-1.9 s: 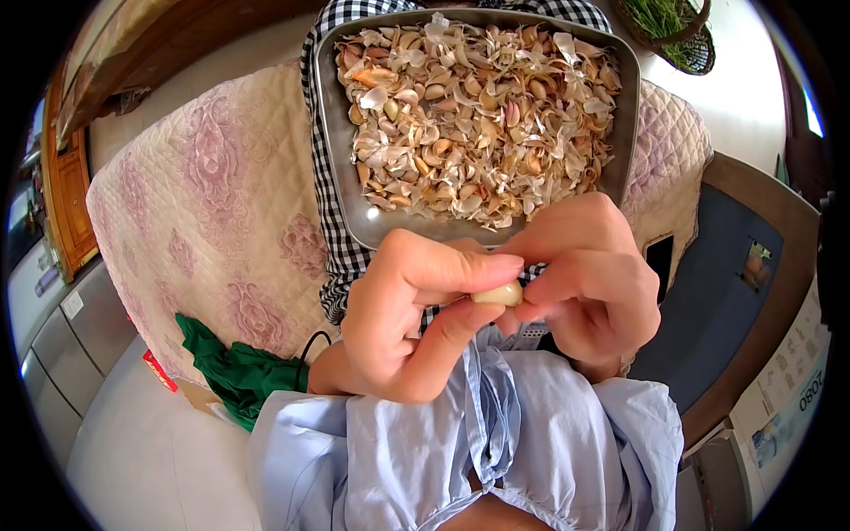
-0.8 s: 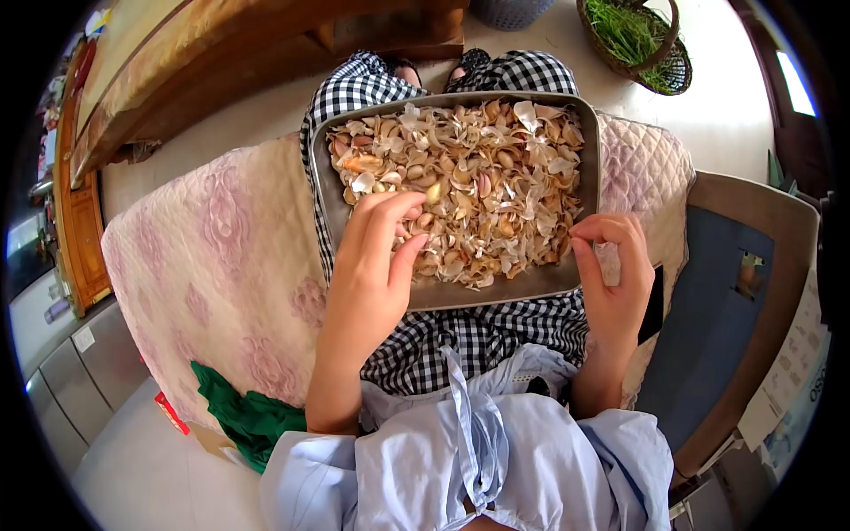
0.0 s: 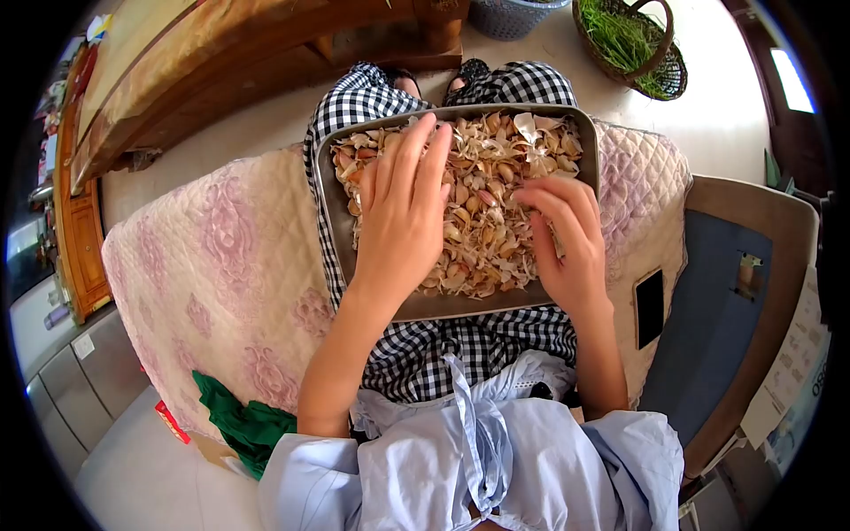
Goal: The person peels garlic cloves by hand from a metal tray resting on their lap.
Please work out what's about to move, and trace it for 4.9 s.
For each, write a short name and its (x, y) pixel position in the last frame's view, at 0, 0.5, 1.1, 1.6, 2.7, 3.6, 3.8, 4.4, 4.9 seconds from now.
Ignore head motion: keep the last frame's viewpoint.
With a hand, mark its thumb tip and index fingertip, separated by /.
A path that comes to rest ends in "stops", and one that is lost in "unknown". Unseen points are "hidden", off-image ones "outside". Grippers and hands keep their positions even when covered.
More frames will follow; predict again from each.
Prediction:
garlic clove with tan skin: hidden hidden hidden hidden (503, 220) (489, 241) (478, 253) (470, 245) (488, 263)
left hand: (438, 184)/(446, 138) (432, 210)/(447, 167) (438, 209)/(435, 192) (452, 214)/(452, 194) (451, 213)/(444, 182) (483, 252)/(480, 231) (483, 250)/(479, 229) (473, 245)/(471, 231) (490, 260)/(499, 258)
right hand: (537, 219)/(526, 197) (551, 211)/(536, 182) (536, 201)/(537, 184) (509, 211)/(510, 192) (514, 214)/(513, 195) (493, 246)/(496, 227) (491, 248)/(494, 234) (476, 253)/(485, 238) (515, 228)/(525, 227)

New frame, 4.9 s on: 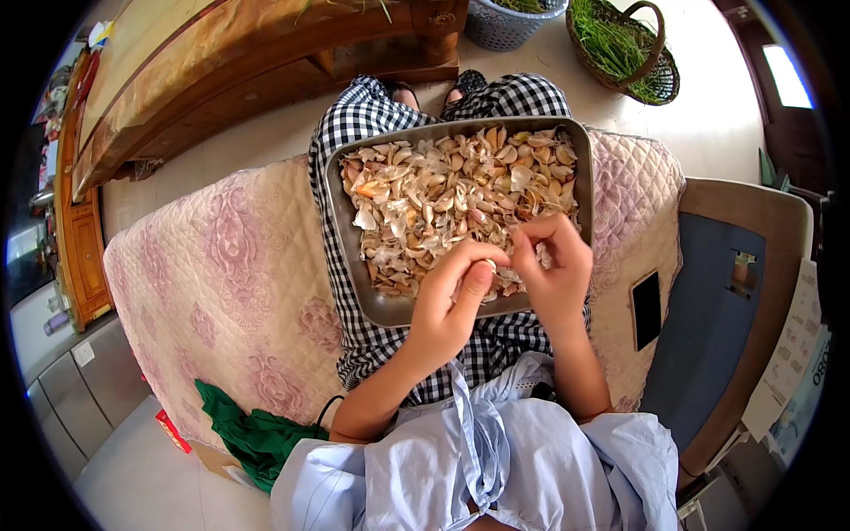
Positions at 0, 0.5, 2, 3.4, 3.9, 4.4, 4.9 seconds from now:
garlic clove with tan skin: (487, 267) (479, 276) (479, 280) (475, 274) (483, 283) (482, 319) (475, 289)
left hand: (490, 263)/(498, 262) (469, 271)/(469, 252) (487, 289)/(465, 269) (480, 278)/(462, 256) (478, 282)/(473, 280) (473, 312)/(464, 310) (461, 289)/(469, 268)
right hand: (512, 234)/(522, 232) (493, 282)/(501, 259) (492, 278)/(499, 266) (492, 284)/(500, 257) (501, 282)/(509, 279) (544, 249)/(552, 250) (504, 265)/(511, 241)

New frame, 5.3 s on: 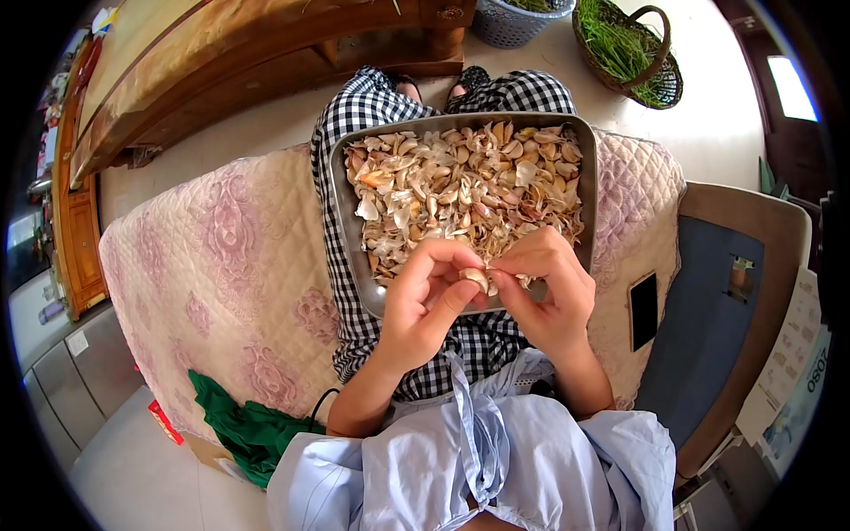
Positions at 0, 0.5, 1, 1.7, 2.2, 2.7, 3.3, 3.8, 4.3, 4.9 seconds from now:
garlic clove with tan skin: (474, 279) (471, 271) (485, 285) (492, 296) (497, 323) (489, 318) (485, 318) (494, 318) (506, 327) (496, 322)
left hand: (473, 281)/(472, 256) (460, 272)/(474, 248) (484, 305)/(470, 272) (487, 303)/(477, 287) (490, 327)/(493, 306) (476, 315)/(490, 287) (473, 318)/(481, 291) (498, 334)/(493, 289) (501, 342)/(510, 298) (481, 338)/(508, 294)
right hand: (491, 271)/(502, 262) (510, 260)/(526, 253) (518, 255)/(529, 240) (511, 290)/(521, 287) (539, 247)/(552, 249) (501, 319)/(508, 282) (488, 332)/(501, 293) (499, 324)/(519, 302) (519, 324)/(532, 306) (540, 267)/(554, 250)

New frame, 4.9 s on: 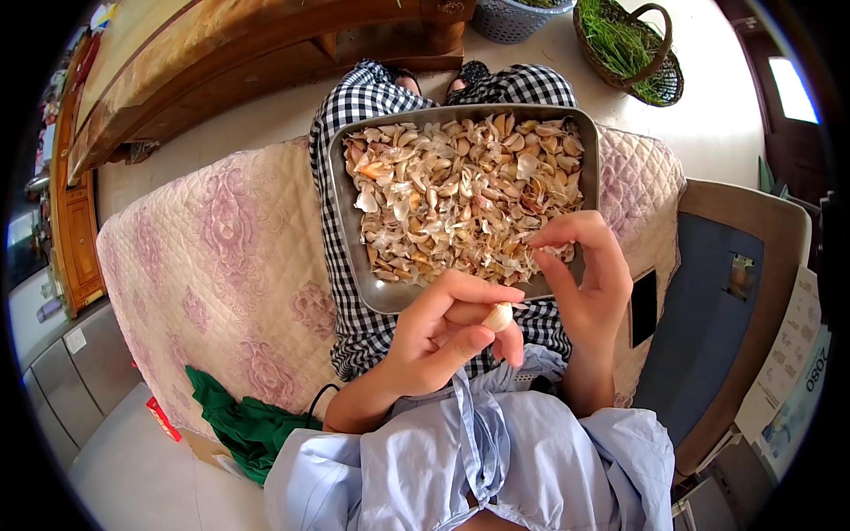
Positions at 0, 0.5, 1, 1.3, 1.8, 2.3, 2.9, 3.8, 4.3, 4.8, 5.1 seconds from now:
garlic clove with tan skin: (498, 316) (495, 307) (503, 328) (503, 328) (508, 318) (491, 274) (496, 262) (504, 293) (496, 299) (503, 305) (499, 309)
left hand: (483, 332)/(511, 287) (490, 324)/(514, 281) (513, 356)/(497, 296) (513, 351)/(498, 302) (504, 329)/(518, 281) (487, 282)/(482, 253) (479, 273)/(477, 261) (495, 306)/(489, 273) (489, 308)/(494, 278) (490, 309)/(485, 300) (488, 307)/(499, 274)
right hand: (543, 260)/(557, 243) (523, 301)/(538, 286) (508, 339)/(517, 306) (508, 326)/(519, 300) (508, 328)/(508, 276) (500, 287)/(492, 258) (497, 265)/(504, 254) (504, 302)/(511, 273) (494, 307)/(500, 282) (490, 321)/(506, 284) (489, 326)/(502, 293)

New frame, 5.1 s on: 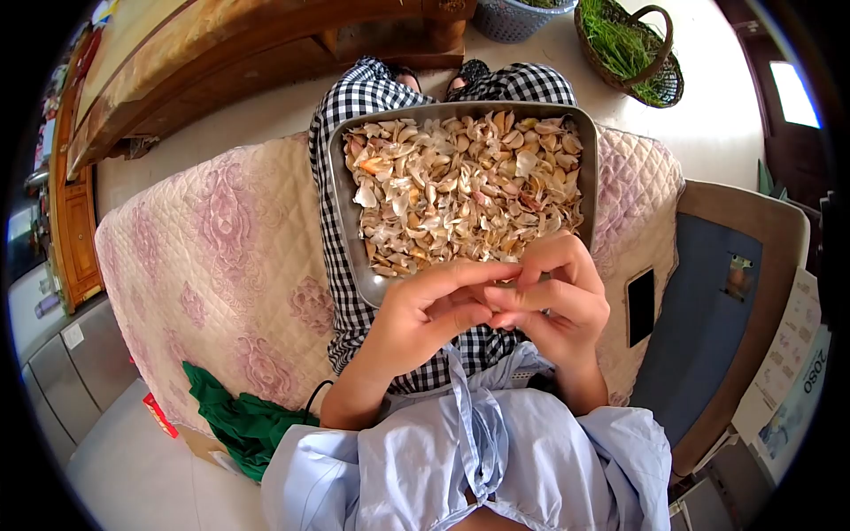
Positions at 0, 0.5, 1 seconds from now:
garlic clove with tan skin: (497, 303) (484, 271) (484, 272)
left hand: (486, 301)/(498, 269) (478, 276)/(489, 250) (481, 282)/(487, 254)
right hand: (487, 320)/(500, 287) (487, 273)/(506, 255) (490, 271)/(498, 258)

